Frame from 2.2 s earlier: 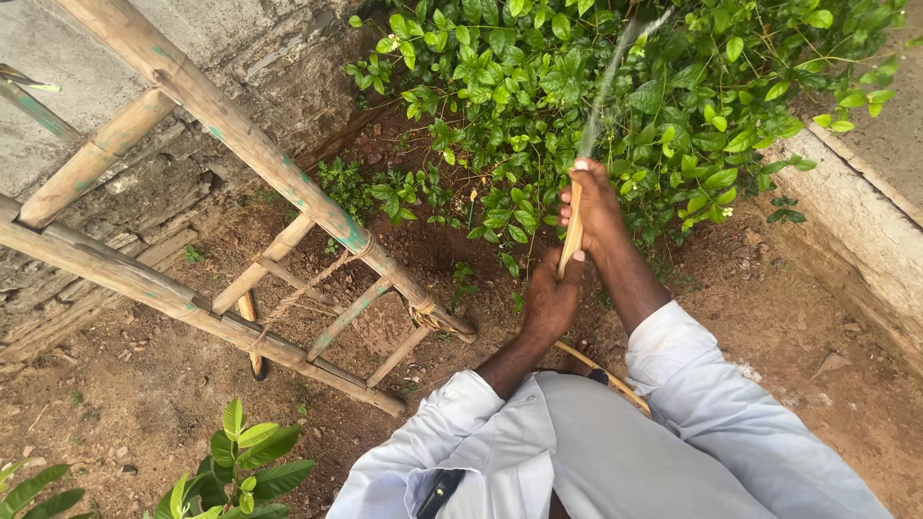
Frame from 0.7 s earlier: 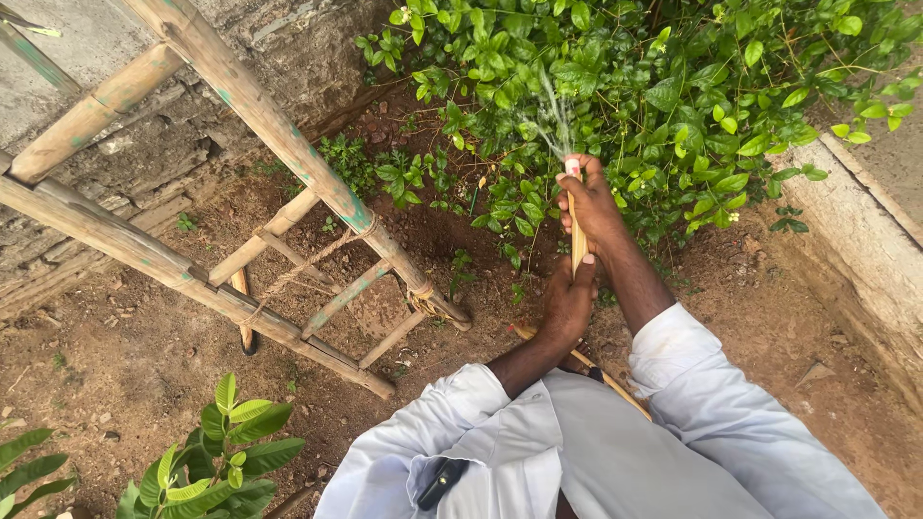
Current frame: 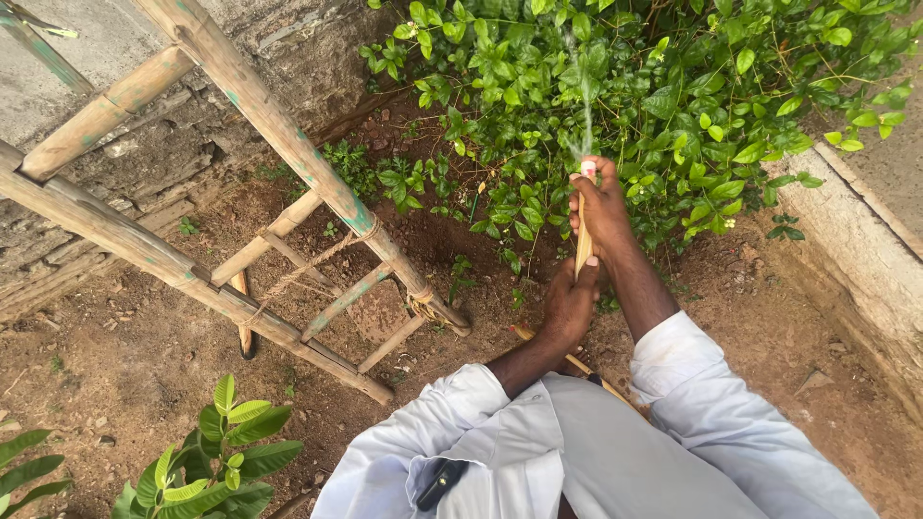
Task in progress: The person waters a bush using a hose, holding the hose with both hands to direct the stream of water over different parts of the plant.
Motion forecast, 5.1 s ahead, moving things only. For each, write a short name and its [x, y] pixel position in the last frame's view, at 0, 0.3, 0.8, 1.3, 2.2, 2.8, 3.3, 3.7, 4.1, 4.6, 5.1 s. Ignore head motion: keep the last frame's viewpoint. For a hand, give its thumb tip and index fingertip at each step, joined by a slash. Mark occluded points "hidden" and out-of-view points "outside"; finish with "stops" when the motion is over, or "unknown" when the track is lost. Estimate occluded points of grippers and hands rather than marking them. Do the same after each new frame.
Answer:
yellow garden hose: [584, 245] [595, 240] [598, 243] [590, 239] [572, 236] [587, 231] [596, 230] [604, 230] [598, 229] [584, 233] [573, 226]
left hand: [591, 260]/[593, 274] [599, 258]/[593, 279] [602, 261]/[600, 277] [598, 258]/[599, 270] [583, 252]/[586, 264] [594, 249]/[594, 264] [602, 248]/[602, 260] [611, 246]/[609, 257] [605, 246]/[605, 255] [597, 252]/[595, 261] [585, 244]/[585, 257]
right hand: [575, 177]/[584, 164] [608, 173]/[622, 165] [603, 177]/[614, 168] [587, 170]/[597, 156] [548, 172]/[554, 157] [592, 159]/[607, 146] [611, 157]/[627, 146] [631, 154]/[645, 145] [623, 159]/[633, 154] [569, 164]/[574, 154] [560, 158]/[565, 141]

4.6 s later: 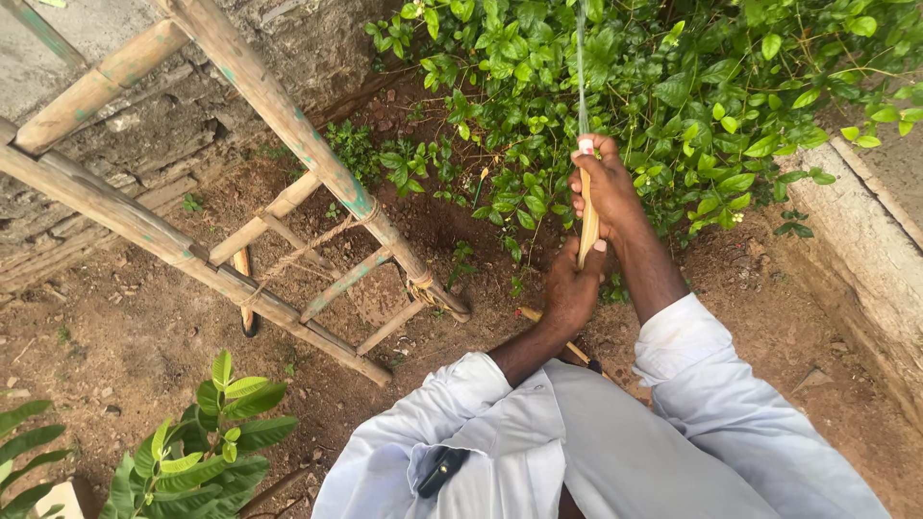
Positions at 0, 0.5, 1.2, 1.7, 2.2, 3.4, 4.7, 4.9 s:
left hand: [602, 245]/[600, 255] [590, 237]/[590, 250] [586, 240]/[587, 252] [591, 237]/[592, 249] [596, 237]/[595, 251] [593, 232]/[590, 239] [605, 231]/[603, 231] [600, 231]/[600, 235]
right hand: [577, 156]/[583, 145] [568, 149]/[574, 132] [547, 162]/[552, 150] [570, 150]/[578, 138] [594, 143]/[608, 131] [613, 140]/[626, 134] [641, 152]/[648, 151] [625, 145]/[633, 139]

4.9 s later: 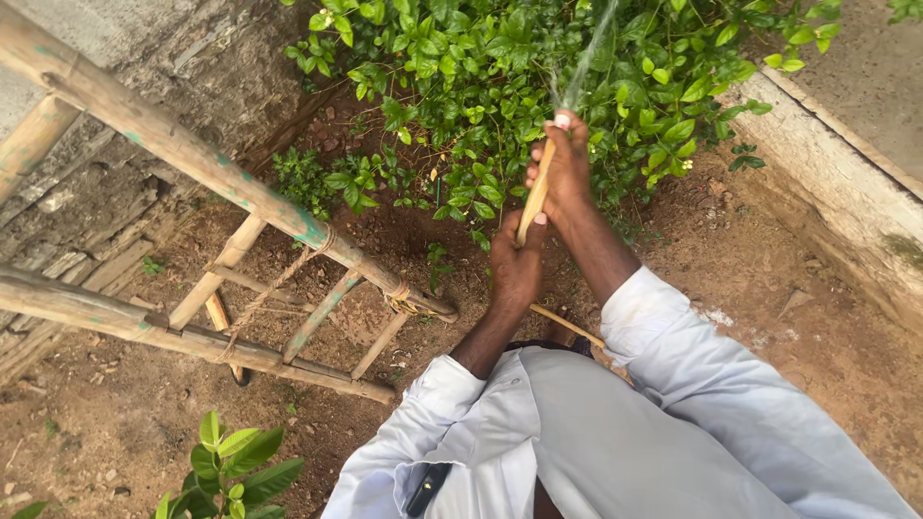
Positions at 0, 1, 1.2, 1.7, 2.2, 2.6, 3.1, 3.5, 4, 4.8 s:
yellow garden hose: [535, 202] [514, 208] [510, 207] [519, 203] [535, 197] [518, 212] [512, 223] [519, 228] [535, 232] [528, 230]
left hand: [540, 219]/[542, 222] [525, 220]/[531, 227] [522, 220]/[529, 224] [531, 220]/[535, 225] [536, 218]/[547, 241] [529, 230]/[530, 244] [529, 241]/[529, 258] [534, 247]/[538, 261] stops
right hand: [549, 127]/[557, 118] [485, 138]/[494, 114] [480, 140]/[489, 113] [497, 134]/[508, 109] [518, 115]/[529, 96] [486, 140]/[492, 123] [469, 156]/[475, 140] [477, 165]/[481, 149] [542, 149]/[557, 137] [504, 150]/[510, 137]

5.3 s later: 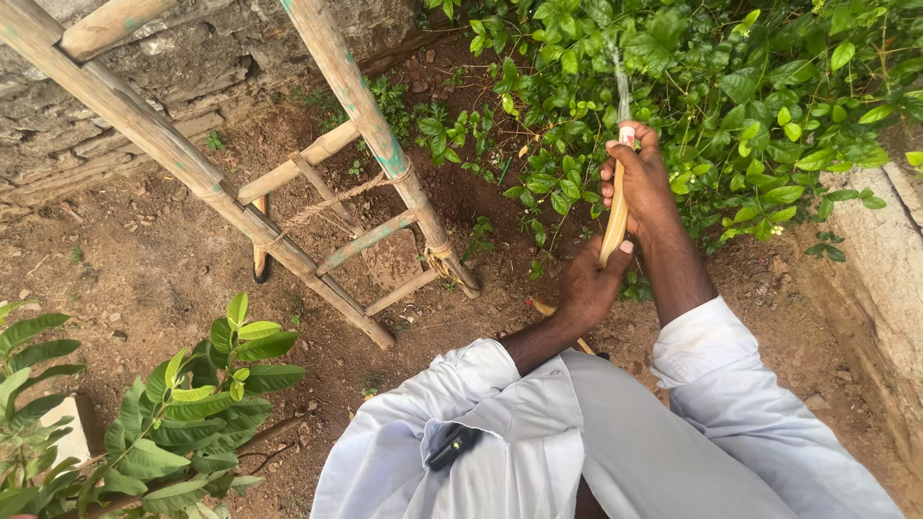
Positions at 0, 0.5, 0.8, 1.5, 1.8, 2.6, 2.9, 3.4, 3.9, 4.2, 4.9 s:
yellow garden hose: [616, 225] [635, 230] [635, 228] [624, 231] [629, 228] [643, 232] [638, 230] [616, 222] [636, 145] [664, 117] [653, 136]
left hand: [629, 247]/[618, 257] [643, 249]/[631, 259] [642, 247]/[632, 260] [639, 255]/[627, 266] [639, 250]/[629, 262] [650, 255]/[635, 263] [646, 253]/[635, 265] [625, 245]/[620, 256] [638, 168]/[631, 198] [669, 133]/[658, 170] [658, 151]/[658, 176]
right hand: [611, 145]/[620, 130] [652, 148]/[667, 134] [658, 147]/[675, 133] [605, 156]/[613, 139] [639, 145]/[656, 129] [666, 149]/[684, 131] [662, 145]/[684, 130] [621, 141]/[634, 126] [646, 69]/[665, 51] [676, 20]/[698, 1] [654, 51]/[674, 29]

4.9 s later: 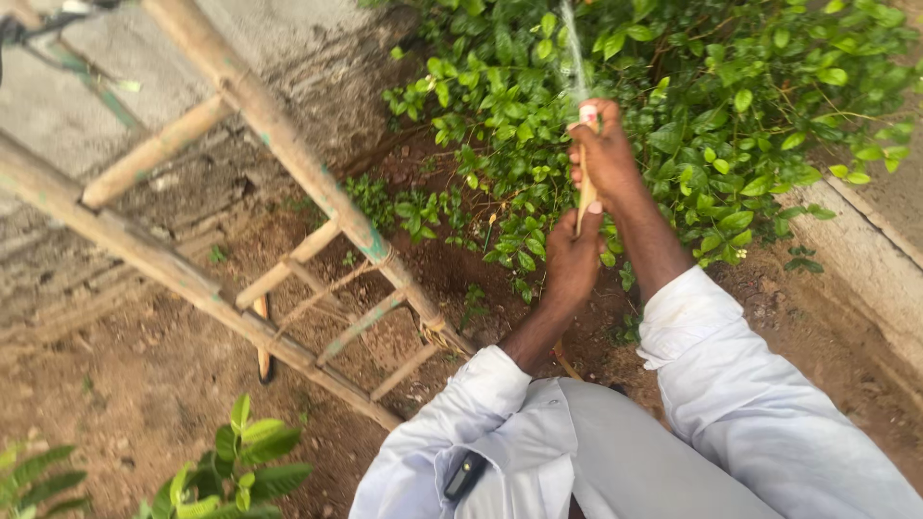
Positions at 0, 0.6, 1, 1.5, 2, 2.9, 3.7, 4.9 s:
yellow garden hose: [588, 195] [579, 199] [582, 205] [581, 213] [579, 225] [604, 230] [609, 230] [571, 236]
left hand: [593, 207]/[601, 227] [586, 209]/[597, 224] [586, 213]/[597, 231] [586, 222]/[598, 238] [589, 232]/[601, 246] [612, 242]/[616, 255] [612, 245]/[616, 260] [579, 247]/[586, 255]
right hand: [573, 128]/[585, 108] [566, 137]/[578, 117] [570, 140]/[582, 118] [568, 153]/[579, 133] [545, 180]/[547, 163] [607, 171]/[622, 156] [619, 170]/[633, 157] [561, 172]/[570, 159]

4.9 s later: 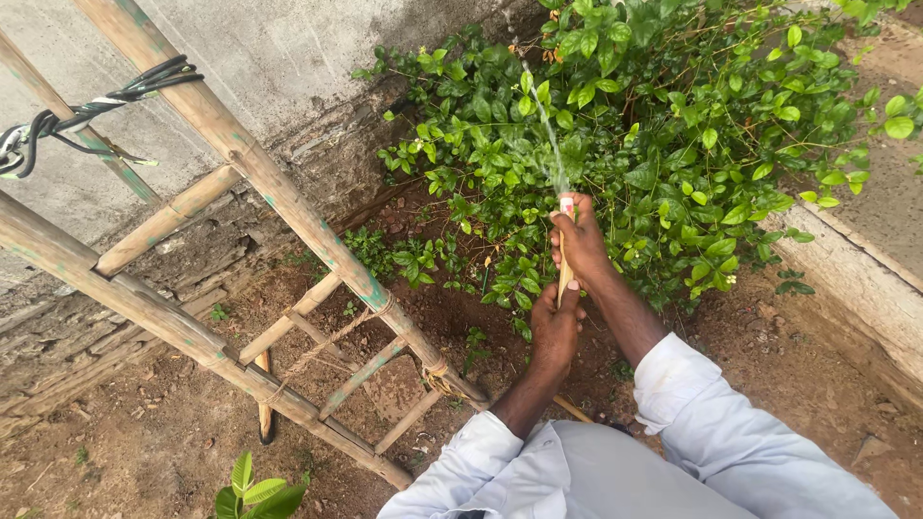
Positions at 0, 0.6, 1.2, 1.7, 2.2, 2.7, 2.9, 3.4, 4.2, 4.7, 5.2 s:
yellow garden hose: [565, 275] [589, 279] [595, 264] [585, 259] [536, 251] [538, 230] [549, 228] [575, 215] [573, 233] [579, 211] [610, 219]
left hand: [573, 286]/[580, 293] [595, 291]/[599, 298] [593, 288]/[604, 306] [585, 281]/[581, 303] [534, 277]/[539, 295] [541, 247]/[541, 273] [557, 249]/[557, 270] [667, 393]/[702, 397] [690, 492]/[752, 470] [590, 218]/[566, 206] [611, 247]/[604, 228]
right hand: [553, 216]/[560, 203] [595, 222]/[608, 213] [608, 181]/[622, 165] [600, 182]/[608, 176] [537, 181]/[545, 173] [537, 152]/[549, 138] [542, 146]/[554, 133] [575, 103]/[585, 89] [577, 108]/[587, 96] [585, 104]/[596, 89] [632, 118]/[640, 109]

